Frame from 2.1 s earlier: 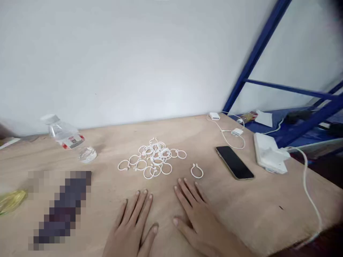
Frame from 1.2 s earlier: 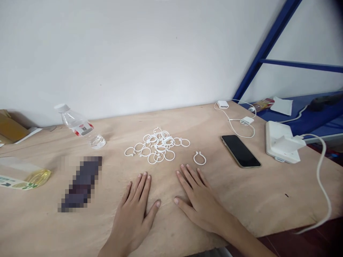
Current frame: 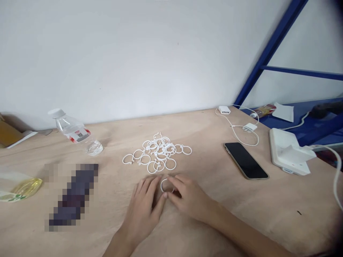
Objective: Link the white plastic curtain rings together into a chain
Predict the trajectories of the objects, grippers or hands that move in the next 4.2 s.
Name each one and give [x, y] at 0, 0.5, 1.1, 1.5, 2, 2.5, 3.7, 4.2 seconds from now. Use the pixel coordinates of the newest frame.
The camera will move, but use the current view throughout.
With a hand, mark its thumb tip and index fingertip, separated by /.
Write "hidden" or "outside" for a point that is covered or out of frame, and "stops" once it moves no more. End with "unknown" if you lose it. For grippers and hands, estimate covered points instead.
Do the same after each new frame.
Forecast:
white plastic curtain ring: [167, 186] [161, 189] [160, 183] [160, 182] [156, 185] [156, 188] [156, 189] [154, 186]
left hand: [163, 194]/[163, 180] [159, 181]/[164, 183] [165, 185]/[168, 180] [161, 181]/[164, 190] [159, 182]/[160, 192] [159, 186]/[162, 197] [161, 188]/[164, 198] [155, 185]/[151, 192]
right hand: [170, 190]/[166, 185] [169, 186]/[161, 184] [167, 178]/[164, 177] [167, 175]/[166, 185] [167, 171]/[164, 187] [163, 177]/[164, 191] [162, 179]/[166, 194] [197, 156]/[193, 191]

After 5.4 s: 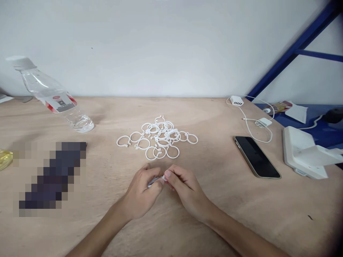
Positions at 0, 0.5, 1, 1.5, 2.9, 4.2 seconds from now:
white plastic curtain ring: [156, 181] [151, 175] [125, 158] hidden [128, 162] [128, 162]
white plastic curtain ring: [152, 153] [152, 153] [152, 153] [151, 154] [163, 174] [157, 179]
left hand: [162, 178]/[163, 189] [154, 172]/[153, 180] [134, 157]/[135, 160] [154, 162]/[153, 147] [170, 180]/[160, 186] [163, 173]/[165, 192]
right hand: [166, 170]/[172, 186] [168, 163]/[170, 174] [162, 152]/[157, 146] [161, 152]/[157, 149] [172, 161]/[173, 169] [170, 164]/[171, 192]

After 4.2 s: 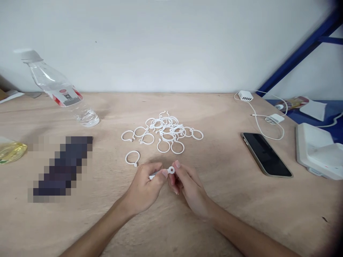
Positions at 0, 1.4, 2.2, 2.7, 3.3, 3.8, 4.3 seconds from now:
white plastic curtain ring: [161, 173] [143, 161] [135, 163] [131, 163] stops
white plastic curtain ring: [177, 147] [177, 151] [167, 154] [162, 156] [165, 164] [165, 165] [159, 160]
left hand: [167, 168]/[169, 186] [148, 159]/[141, 167] [152, 157]/[154, 156] [166, 162]/[167, 156] [165, 165]/[169, 166] [161, 168]/[165, 163] [157, 161]/[165, 172]
right hand: [175, 159]/[175, 186] [177, 157]/[175, 160] [174, 158]/[174, 163] [174, 155]/[170, 157] [175, 150]/[171, 165] [173, 152]/[172, 168] [169, 144]/[165, 162]

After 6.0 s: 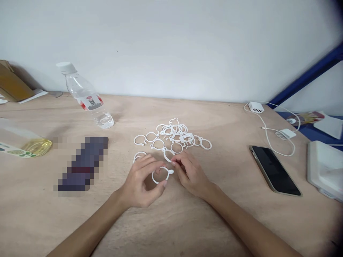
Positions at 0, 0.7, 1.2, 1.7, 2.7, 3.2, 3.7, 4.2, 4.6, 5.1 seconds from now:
white plastic curtain ring: [169, 156] [165, 163] [167, 169] [166, 167] [161, 172] [162, 172] [152, 160] [156, 180] stops
white plastic curtain ring: [177, 147] [177, 147] [177, 147] [177, 147] [177, 147] [177, 147] [177, 148] [170, 153] [165, 163] [164, 166]
left hand: [165, 179]/[169, 169] [167, 171]/[169, 158] [163, 171]/[170, 160] [166, 172]/[168, 158] [166, 171]/[155, 180] [167, 171]/[155, 181] [153, 160]/[150, 161] [159, 163]/[157, 164] [165, 171]/[167, 153] [164, 170]/[167, 162]
right hand: [176, 162]/[172, 166] [173, 173]/[168, 176] [174, 163]/[177, 176] [174, 163]/[176, 174] [171, 165]/[173, 181] [172, 165]/[176, 181] [173, 161]/[171, 151] [174, 162]/[172, 163] [170, 172]/[166, 176] [171, 163]/[174, 178]

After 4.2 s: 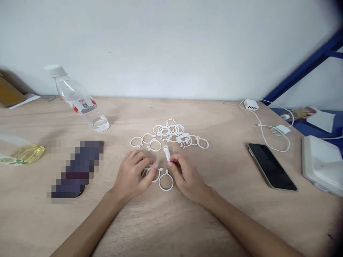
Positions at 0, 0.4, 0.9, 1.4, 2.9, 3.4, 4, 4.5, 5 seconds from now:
white plastic curtain ring: [167, 154] [162, 165] [161, 168] [157, 173] [150, 169] hidden hidden hidden hidden
white plastic curtain ring: [155, 146] [155, 146] [155, 146] [155, 146] [155, 146] [155, 151] [162, 171] [164, 167] [164, 165]
left hand: [155, 164]/[154, 166] [162, 173]/[163, 154] [161, 171]/[163, 164] [162, 172]/[157, 176] [151, 165]/[152, 165] [150, 158]/[152, 154] [158, 167]/[163, 168] [161, 165]/[162, 168] [158, 165]/[158, 167]
right hand: [171, 163]/[169, 164] [167, 174]/[163, 178] [167, 164]/[171, 180] [167, 169]/[166, 179] [163, 171]/[162, 177] [164, 170]/[159, 172] [167, 165]/[158, 162] [167, 163]/[169, 169] [170, 159]/[173, 170]

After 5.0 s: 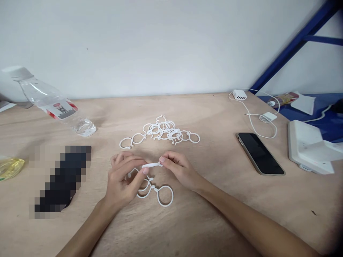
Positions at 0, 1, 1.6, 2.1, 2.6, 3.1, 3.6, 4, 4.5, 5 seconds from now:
white plastic curtain ring: [152, 165] [148, 174] [140, 183] [142, 190] stops
white plastic curtain ring: [126, 143] [126, 143] [126, 143] [138, 150] [146, 165] [147, 170] [148, 170] [148, 170] [145, 170] [143, 170]
left hand: [147, 165]/[148, 167] [152, 170]/[146, 180] [126, 150]/[128, 143] [136, 157]/[138, 158] [150, 171]/[144, 163] [146, 165]/[147, 172] [150, 165]/[149, 173] [151, 165]/[150, 173] [149, 166]/[149, 169] [139, 142]/[139, 138]
right hand: [159, 158]/[163, 168] [156, 165]/[167, 177] [148, 181]/[151, 185] [159, 158]/[157, 170] [154, 166]/[154, 172] [157, 163]/[161, 176] [157, 164]/[162, 177] [158, 164]/[165, 176] [153, 171]/[151, 173] [154, 172]/[151, 173]

